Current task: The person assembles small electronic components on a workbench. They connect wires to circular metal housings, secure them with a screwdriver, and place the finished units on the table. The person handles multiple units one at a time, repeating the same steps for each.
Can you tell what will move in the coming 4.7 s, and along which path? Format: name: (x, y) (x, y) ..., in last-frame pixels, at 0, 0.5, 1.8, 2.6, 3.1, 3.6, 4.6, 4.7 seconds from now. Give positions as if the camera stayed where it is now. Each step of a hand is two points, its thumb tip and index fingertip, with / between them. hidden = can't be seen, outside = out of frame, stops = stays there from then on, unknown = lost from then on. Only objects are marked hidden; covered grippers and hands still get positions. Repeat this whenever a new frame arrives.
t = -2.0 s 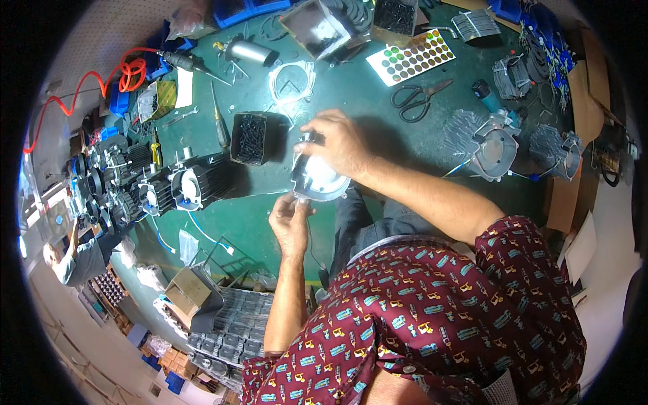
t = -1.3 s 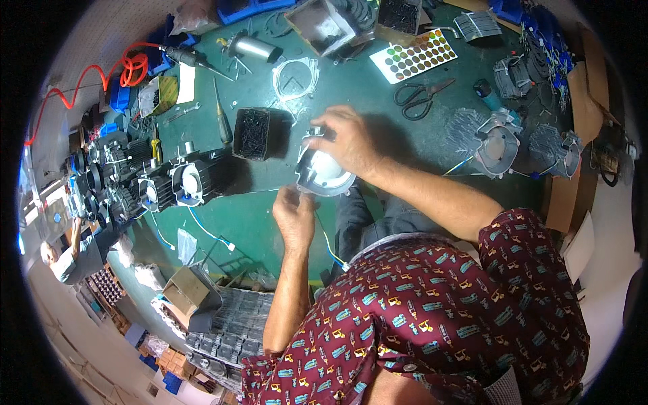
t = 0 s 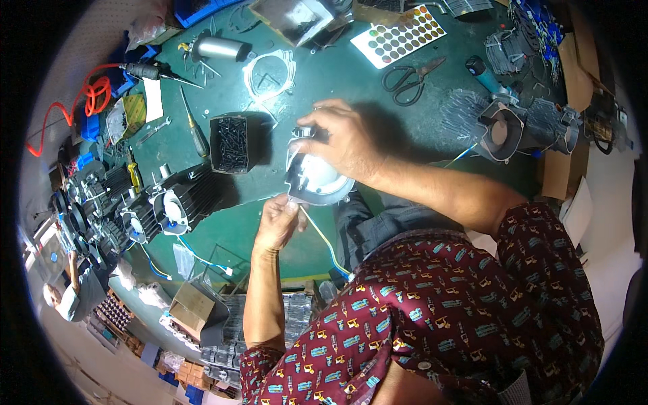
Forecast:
finned metal housing with wire lead: (319, 178) (320, 181) (338, 176) stops
finned metal housing with wire lead: (494, 130) (494, 130) (494, 130) (494, 130) (494, 130) (494, 130) (479, 133) (479, 132)
left hand: (296, 202)/(303, 210) (299, 206)/(288, 210) (309, 205)/(321, 208) (423, 157)/(425, 165) (431, 154)/(427, 150) (432, 174)/(422, 167) (426, 144)/(426, 142) (425, 143)/(425, 142)
right hand: (296, 151)/(304, 126) (298, 156)/(305, 129) (387, 194)/(389, 177) (430, 186)/(425, 180) (440, 193)/(437, 196) (446, 205)/(443, 204) (473, 105)/(476, 86) (473, 106)/(476, 88)

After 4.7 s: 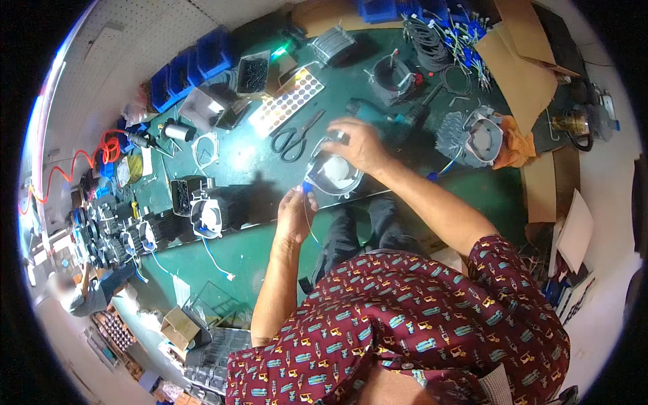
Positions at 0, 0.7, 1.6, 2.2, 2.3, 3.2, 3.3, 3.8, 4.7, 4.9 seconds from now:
finned metal housing with wire lead: (334, 169) (335, 174) (321, 180) (309, 187) (308, 189) (318, 178) (320, 177) (326, 174) (318, 183) (316, 184)
left hand: (300, 188)/(304, 186) (304, 196)/(302, 186) (302, 202)/(303, 200) (302, 207)/(300, 205) (302, 209)/(298, 206) (299, 195)/(305, 198) (299, 193)/(305, 198) (308, 198)/(312, 205) (302, 205)/(310, 215) (301, 206)/(308, 213)
right hand: (325, 147)/(331, 129) (321, 157)/(328, 139) (303, 166)/(308, 149) (294, 173)/(297, 156) (293, 174)/(295, 156) (302, 160)/(308, 142) (303, 159)/(310, 141) (308, 158)/(314, 141) (299, 169)/(301, 152) (296, 171)/(297, 154)

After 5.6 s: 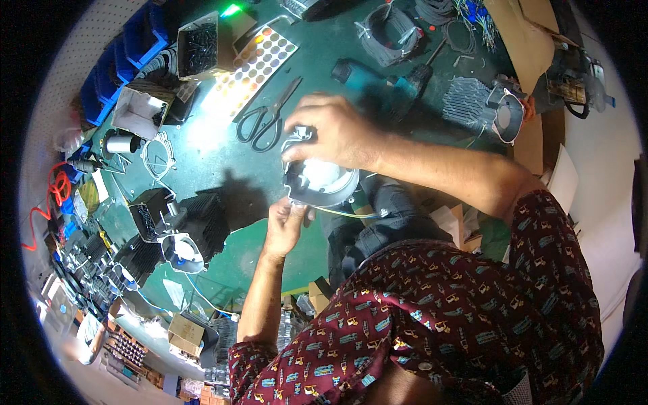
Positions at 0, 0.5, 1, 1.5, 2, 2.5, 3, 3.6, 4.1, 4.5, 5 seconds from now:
finned metal housing with wire lead: (320, 176) (327, 175) (335, 171) stops
left hand: (304, 202)/(311, 207) (303, 202)/(306, 205) (303, 203)/(307, 212) (314, 199)/(323, 204) (291, 209)/(290, 206) (434, 157)/(424, 137) (431, 147)/(421, 136) (440, 106)/(439, 112) (441, 109)/(434, 107) (443, 112)/(439, 115) (427, 127)/(421, 121)
right hand: (291, 155)/(291, 130) (297, 156)/(296, 129) (300, 157)/(297, 129) (301, 154)/(301, 124) (370, 205)/(370, 184) (392, 152)/(388, 151) (439, 175)/(435, 176) (444, 176)/(442, 178) (436, 166)/(429, 176) (447, 174)/(445, 175) (501, 125)/(504, 111)

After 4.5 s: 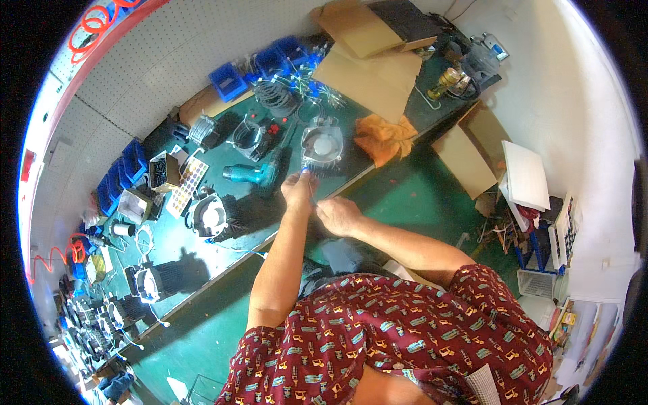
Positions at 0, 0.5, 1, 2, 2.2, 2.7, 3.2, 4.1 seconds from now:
finned metal housing with wire lead: (322, 146) (316, 153) (313, 164) (309, 169) (308, 168) stops
left hand: (306, 171)/(304, 174) (293, 185)/(290, 184) (289, 203)/(290, 202) (292, 212)/(284, 204) (291, 209)/(287, 203) (287, 209)/(287, 208) stops
right hand: (316, 210)/(323, 213) (325, 150)/(328, 139) (300, 153)/(298, 142) (297, 159)/(295, 146) (296, 159)/(295, 146) (296, 160)/(295, 146) stops

